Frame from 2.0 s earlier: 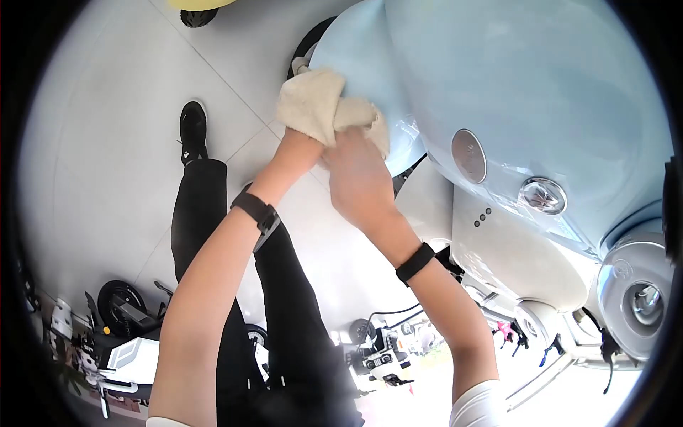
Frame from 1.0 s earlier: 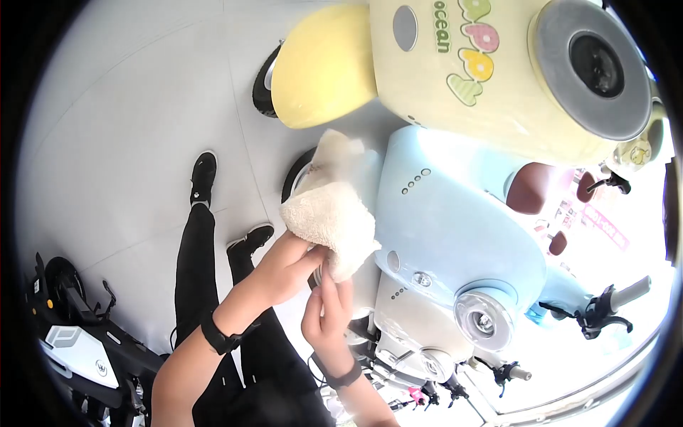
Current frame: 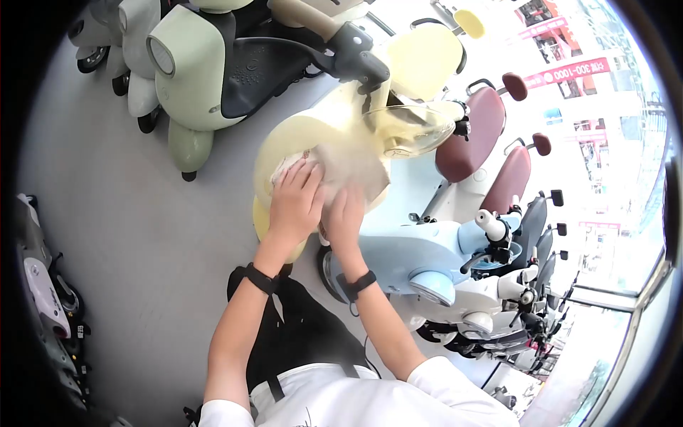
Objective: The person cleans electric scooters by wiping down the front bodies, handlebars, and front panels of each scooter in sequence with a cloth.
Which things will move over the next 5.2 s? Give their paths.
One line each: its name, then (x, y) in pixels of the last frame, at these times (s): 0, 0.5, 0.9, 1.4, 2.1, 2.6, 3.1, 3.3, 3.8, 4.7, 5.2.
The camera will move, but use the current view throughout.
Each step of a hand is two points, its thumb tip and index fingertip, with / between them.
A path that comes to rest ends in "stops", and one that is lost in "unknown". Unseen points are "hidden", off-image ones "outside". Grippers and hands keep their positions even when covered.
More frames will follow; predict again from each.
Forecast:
beige cleaning cloth: (341, 173) (328, 157) (350, 182) (363, 198) (330, 229) (365, 183) (466, 82) (476, 42) (459, 125) (469, 140) (442, 130)
left hand: (319, 188)/(319, 165) (303, 164)/(307, 159) (338, 206)/(356, 185) (327, 198)/(329, 173) (338, 237)/(343, 233) (311, 166)/(307, 163) (405, 42)/(407, 39) (417, 22)/(425, 17) (436, 128)/(436, 112) (442, 107)/(440, 103) (437, 99)/(429, 96)
right hand: (340, 192)/(341, 179) (323, 164)/(332, 160) (352, 206)/(352, 198) (358, 194)/(357, 188) (322, 213)/(323, 202) (335, 168)/(349, 169) (454, 105)/(469, 110) (467, 74)/(486, 80) (443, 148)/(450, 153) (488, 163)/(479, 170) (446, 143)/(443, 150)

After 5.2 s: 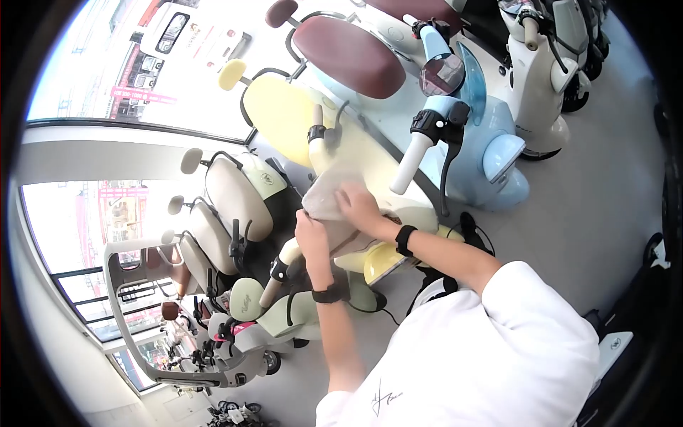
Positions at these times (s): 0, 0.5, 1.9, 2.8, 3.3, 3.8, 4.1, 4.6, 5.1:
beige cleaning cloth: (329, 201) (324, 190) (329, 182) (331, 206) (283, 264) (282, 253) (305, 265) (347, 270) (376, 260)
left hand: (305, 215)/(305, 214) (283, 202)/(286, 202) (315, 201)/(321, 190) (361, 252)/(335, 237) (313, 323)/(284, 316) (284, 280)/(275, 266) (313, 280)/(331, 277) (360, 277)/(362, 266) (342, 282)/(349, 284)
right hand: (339, 197)/(346, 196) (313, 212)/(308, 191) (316, 216)/(312, 195) (338, 258)/(331, 231) (293, 291)/(278, 282) (289, 269)/(290, 262) (335, 296)/(322, 287) (360, 273)/(365, 272) (391, 232)/(394, 228)

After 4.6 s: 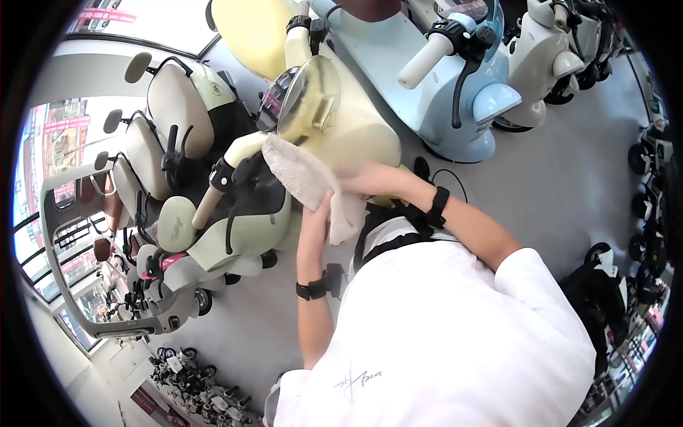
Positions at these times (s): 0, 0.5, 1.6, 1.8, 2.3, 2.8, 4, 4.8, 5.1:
beige cleaning cloth: (312, 181) (348, 174) (359, 158) (350, 159) (324, 193) (328, 172) (344, 180) (375, 175) (378, 177)
left hand: (327, 192)/(327, 182) (300, 198)/(308, 203) (370, 184)/(366, 176) (336, 192)/(331, 194) (315, 216)/(303, 206) (349, 197)/(346, 180) (370, 186)/(371, 168) (365, 187)/(373, 171) (371, 171)/(377, 165)
right hand: (332, 183)/(335, 186) (375, 141)/(377, 138) (371, 164)/(365, 167) (348, 183)/(352, 174) (339, 194)/(352, 181) (362, 165)/(367, 161) (382, 171)/(366, 168) (373, 179)/(359, 176) (372, 186)/(378, 176)

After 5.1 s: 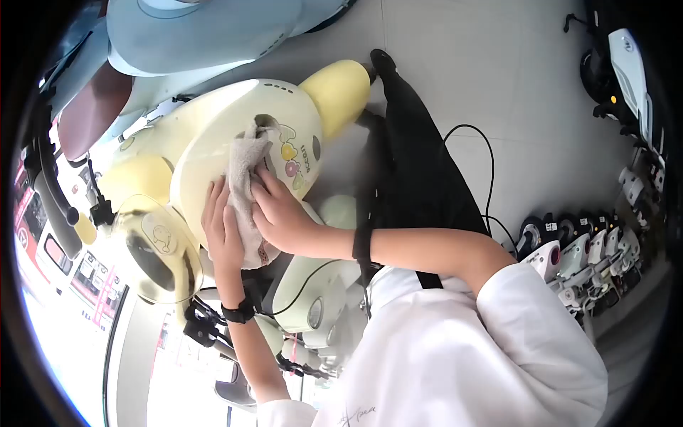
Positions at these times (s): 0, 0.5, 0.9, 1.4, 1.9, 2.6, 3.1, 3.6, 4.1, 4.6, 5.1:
beige cleaning cloth: (248, 187) (239, 171) (282, 137) (296, 113) (278, 127) (301, 134) (322, 151) (301, 198) (288, 202) (306, 187) (301, 192)
left hand: (227, 207)/(230, 184) (206, 181)/(215, 153) (267, 156)/(269, 129) (286, 113)/(288, 93) (286, 171)/(278, 158) (324, 179)/(317, 175) (349, 173)/(346, 173) (312, 210)/(305, 207) (309, 208)/(294, 216) (314, 193)/(304, 198) (307, 195)/(298, 200)
right hand: (254, 204)/(252, 180) (248, 154)/(251, 128) (295, 152)/(311, 137) (306, 124)/(319, 112) (287, 169)/(287, 151) (301, 139)/(295, 122) (323, 166)/(308, 156) (309, 178)/(284, 176) (306, 184)/(283, 174) (312, 172)/(287, 158) (319, 174)/(295, 164)

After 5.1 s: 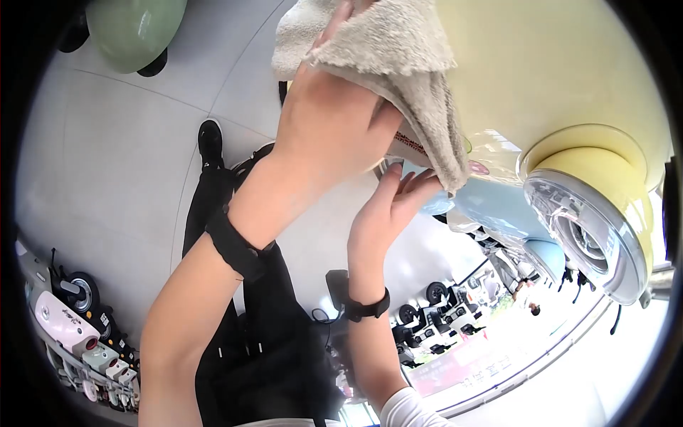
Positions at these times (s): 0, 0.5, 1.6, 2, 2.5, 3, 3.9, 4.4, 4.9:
beige cleaning cloth: (390, 64) (402, 69) (352, 135) (358, 145) (358, 148) (332, 162) (343, 128) (342, 135) (350, 134)
left hand: (392, 93)/(400, 53) (386, 75)/(380, 30) (342, 141)/(332, 126) (352, 161)/(343, 150) (344, 154)/(338, 140) (326, 175)/(329, 194) (358, 164)/(368, 141) (334, 114)/(329, 88) (329, 109)/(327, 87)
right hand: (401, 163)/(455, 154) (420, 120)/(478, 149) (393, 135)/(397, 126) (393, 138)/(385, 130) (396, 143)/(389, 131) (375, 162)/(379, 149) (396, 147)/(395, 134) (354, 135)/(381, 118) (342, 132)/(371, 115)

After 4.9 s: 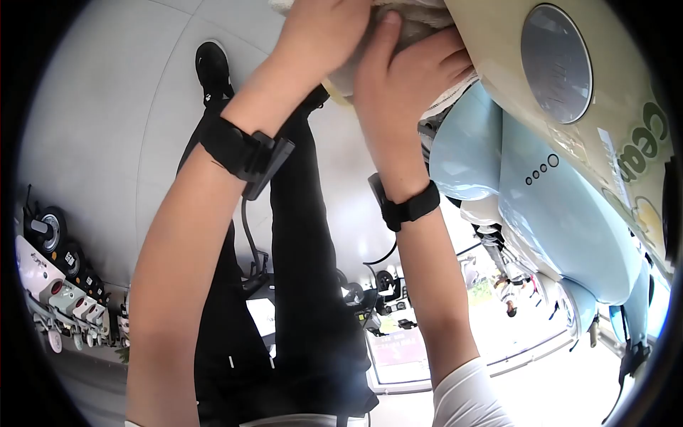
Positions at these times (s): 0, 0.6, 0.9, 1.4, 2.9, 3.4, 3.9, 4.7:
beige cleaning cloth: (400, 32) (377, 24) outside (401, 17) (296, 333) hidden hidden hidden
left hand: outside outside (381, 1)/outside (409, 20)/outside (313, 354)/(297, 330) unknown
right hand: (387, 21)/(453, 12) (372, 15)/(473, 7) (399, 49)/(452, 37) (471, 61)/(466, 53) (324, 298)/(318, 291) unknown

